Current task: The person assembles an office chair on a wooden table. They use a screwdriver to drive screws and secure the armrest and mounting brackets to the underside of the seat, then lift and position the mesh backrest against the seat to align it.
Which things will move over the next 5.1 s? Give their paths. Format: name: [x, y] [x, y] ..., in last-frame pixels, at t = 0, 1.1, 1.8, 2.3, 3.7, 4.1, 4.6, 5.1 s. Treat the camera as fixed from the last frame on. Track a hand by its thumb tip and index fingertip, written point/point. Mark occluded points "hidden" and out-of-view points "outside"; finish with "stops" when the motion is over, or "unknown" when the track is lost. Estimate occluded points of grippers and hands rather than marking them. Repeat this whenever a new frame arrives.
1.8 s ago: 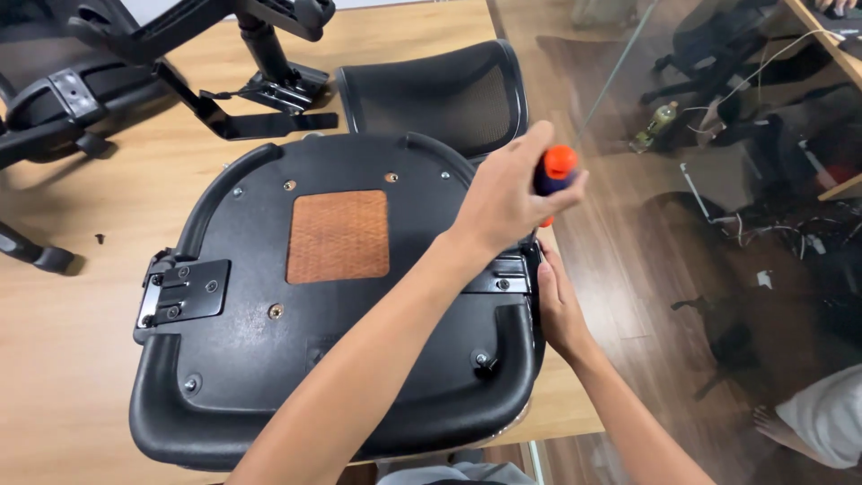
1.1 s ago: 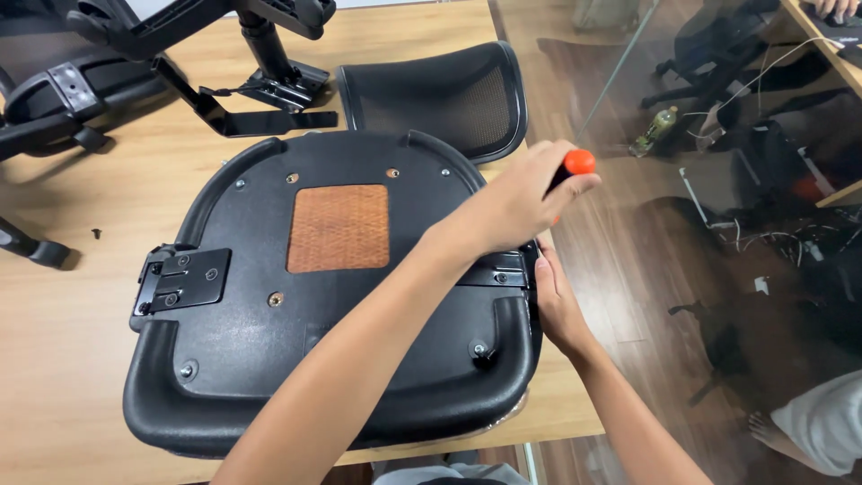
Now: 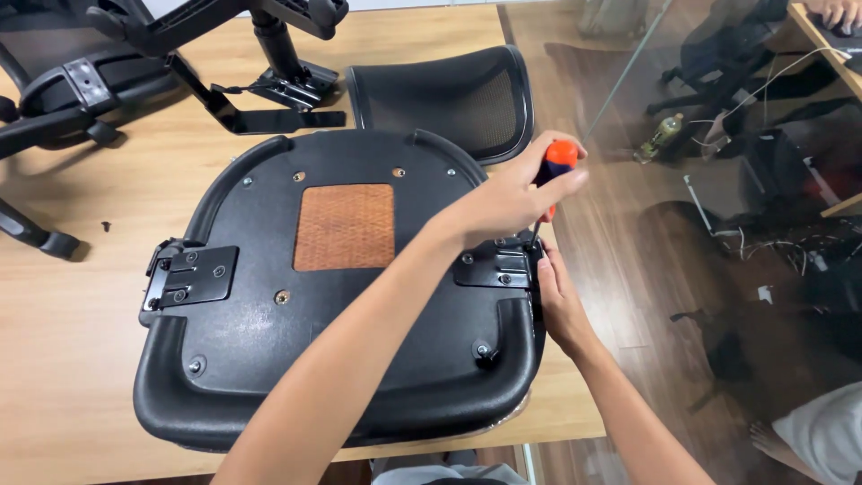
orange and blue screwdriver: [555, 172] [539, 171] [545, 173] [554, 146] [562, 191] [563, 170] [549, 174] [552, 174]
left hand: [593, 177]/[577, 158] [555, 197]/[566, 165] [571, 170]/[574, 159] [601, 132]/[589, 127] [594, 223]/[570, 179] [588, 182]/[579, 163] [599, 183]/[566, 166] [592, 216]/[565, 162]

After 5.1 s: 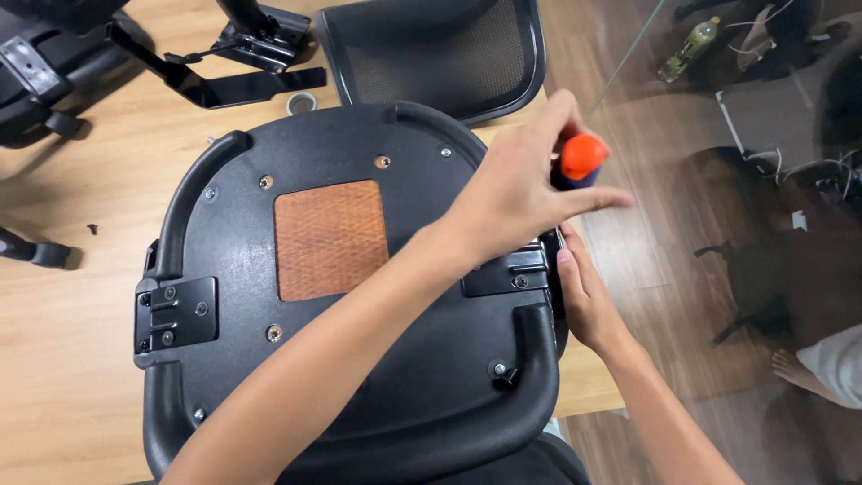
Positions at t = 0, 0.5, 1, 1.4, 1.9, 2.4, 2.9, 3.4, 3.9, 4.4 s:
orange and blue screwdriver: [578, 163] [598, 164] [587, 173] [589, 170] [604, 159] [577, 168] [562, 156] [578, 157] [587, 158] [595, 159]
left hand: [631, 213]/[594, 146] [608, 191]/[628, 143] [638, 189]/[600, 147] [650, 208]/[612, 166] [629, 165]/[632, 132] [618, 167]/[609, 94] [640, 181]/[581, 134] [626, 171]/[613, 130] [639, 146]/[581, 126] [650, 187]/[579, 157]

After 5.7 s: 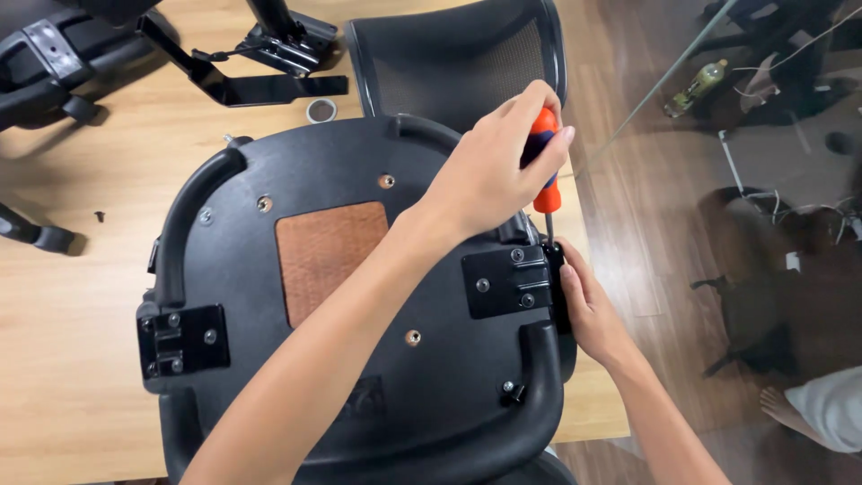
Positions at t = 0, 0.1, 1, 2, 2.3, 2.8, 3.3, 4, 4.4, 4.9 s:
orange and blue screwdriver: [544, 164] [546, 163] hidden [488, 253] [546, 284] [515, 340] [503, 181] [437, 117] [438, 108] [438, 108]
black loop armrest: [564, 310] [565, 308] [567, 318] [569, 333] [570, 336] [568, 326] [567, 322] [573, 313] [576, 305] [586, 222]
black chair seat: [354, 317] [354, 317] [354, 317] [354, 317] [354, 317] [354, 317] [354, 317] [357, 300] stops
left hand: [571, 133]/[551, 121] [572, 135]/[551, 118] [560, 245]/[560, 234] [565, 259]/[566, 255] [558, 297]/[567, 273] [525, 359]/[529, 347] [551, 261]/[536, 230] [514, 175]/[492, 158] [523, 190]/[492, 165] [526, 188]/[496, 160]
right hand: [563, 269]/[554, 241] [565, 266]/[557, 239] [568, 267]/[558, 239] [569, 267]/[554, 262] [565, 264]/[547, 237] [564, 262]/[541, 240] [565, 264]/[550, 238] [572, 269]/[553, 250] [577, 270]/[564, 240] [596, 259]/[621, 193]

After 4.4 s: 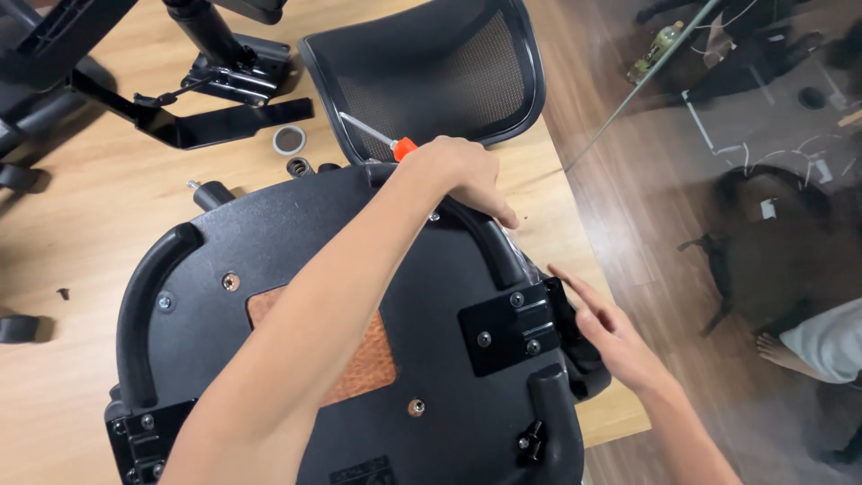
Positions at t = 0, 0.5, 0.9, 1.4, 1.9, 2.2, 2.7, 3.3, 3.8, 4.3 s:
orange and blue screwdriver: [404, 150] [404, 150] [403, 147] [401, 148] [400, 151] [402, 155] [403, 160] [464, 176] [486, 207] [485, 204]
black loop armrest: [579, 342] [579, 254] [592, 264] [580, 276] [567, 325] [553, 278] [549, 303] [551, 317] [551, 338] [551, 329]
black chair seat: [342, 385] [341, 384] [343, 387] [342, 388] [340, 393] [339, 393] [337, 397] [313, 416] stops
left hand: [507, 229]/[470, 199] [510, 227]/[474, 194] [510, 225]/[470, 195] [509, 221]/[469, 194] [509, 224]/[469, 196] [507, 226]/[470, 197] [505, 229]/[468, 200] [543, 262]/[522, 235] [528, 283]/[539, 276] [528, 282]/[538, 275]
right hand: [576, 307]/[557, 269] [595, 296]/[611, 218] [601, 293]/[620, 248] [604, 279]/[599, 273] [567, 300]/[566, 300] [574, 299]/[543, 294] [554, 313]/[536, 297] [555, 313]/[541, 297] [554, 318]/[559, 289] [520, 456]/[519, 436]

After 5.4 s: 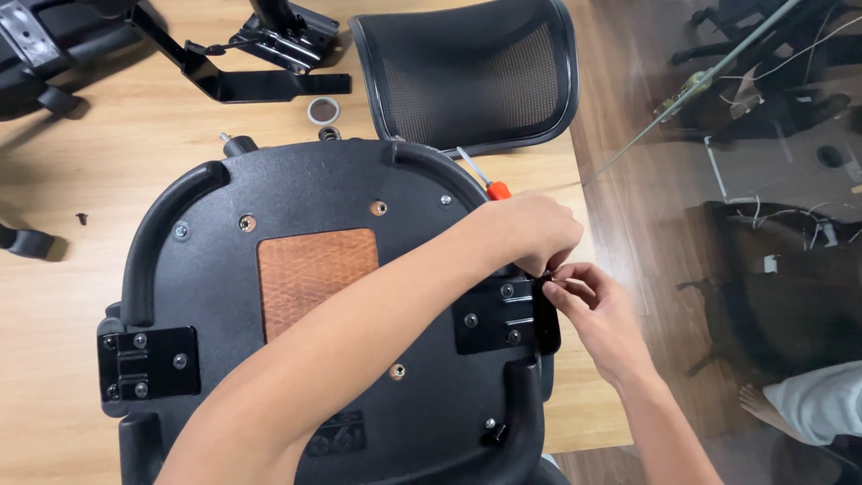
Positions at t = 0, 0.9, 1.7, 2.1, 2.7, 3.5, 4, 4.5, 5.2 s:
orange and blue screwdriver: [497, 191] [564, 200] [549, 211] [604, 256] [609, 267] [584, 290] [574, 261] [584, 288] [590, 259]
black loop armrest: [548, 331] [544, 327] [539, 326] [538, 349] [538, 358] [540, 368] [536, 358] [536, 369] [535, 355]
left hand: [532, 264]/[544, 268] [659, 179]/[633, 194] [629, 179]/[611, 197] [667, 278]/[641, 271] [595, 298]/[653, 278] [562, 316]/[640, 316] [587, 294]/[631, 272] [618, 350]/[634, 285] [551, 298]/[631, 233]
right hand: [548, 287]/[555, 282] [547, 283]/[545, 255] [540, 281]/[536, 250] [543, 296]/[537, 270] [548, 312]/[525, 294] [545, 305]/[526, 296] [532, 304]/[511, 292] [545, 307]/[521, 282] [539, 296]/[514, 279]

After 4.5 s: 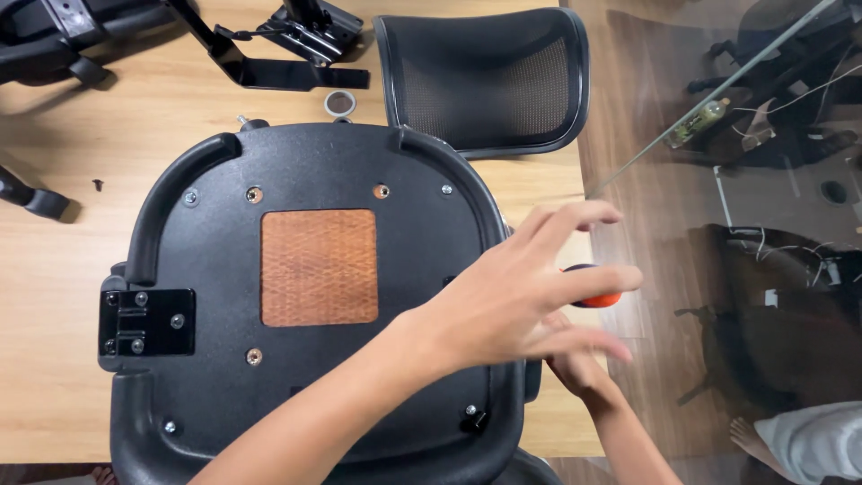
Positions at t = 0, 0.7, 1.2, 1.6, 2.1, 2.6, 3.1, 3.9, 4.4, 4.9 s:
orange and blue screwdriver: [590, 286] [598, 259] [600, 266] [604, 250] [600, 235] [565, 259] [591, 239] [611, 269] [599, 316] [587, 266]
black loop armrest: [533, 375] [534, 361] [535, 361] [534, 359] [533, 357] [532, 351] [531, 354] [529, 383] [528, 378] [529, 368]
left hand: [618, 348]/[639, 284] [557, 295]/[639, 235] [565, 306]/[645, 277] [616, 274]/[618, 217] [617, 280]/[608, 240] [588, 298]/[609, 269] [591, 278]/[631, 247] [599, 308]/[641, 242] [567, 333]/[629, 320] [554, 322]/[653, 281]
right hand: [548, 314]/[526, 288] [543, 303]/[519, 285] [543, 302]/[514, 298] [541, 302]/[520, 291] [540, 300]/[523, 290] [542, 294]/[513, 291] [539, 295]/[511, 288] [526, 315]/[524, 281] [537, 305]/[522, 289] [538, 305]/[512, 290]

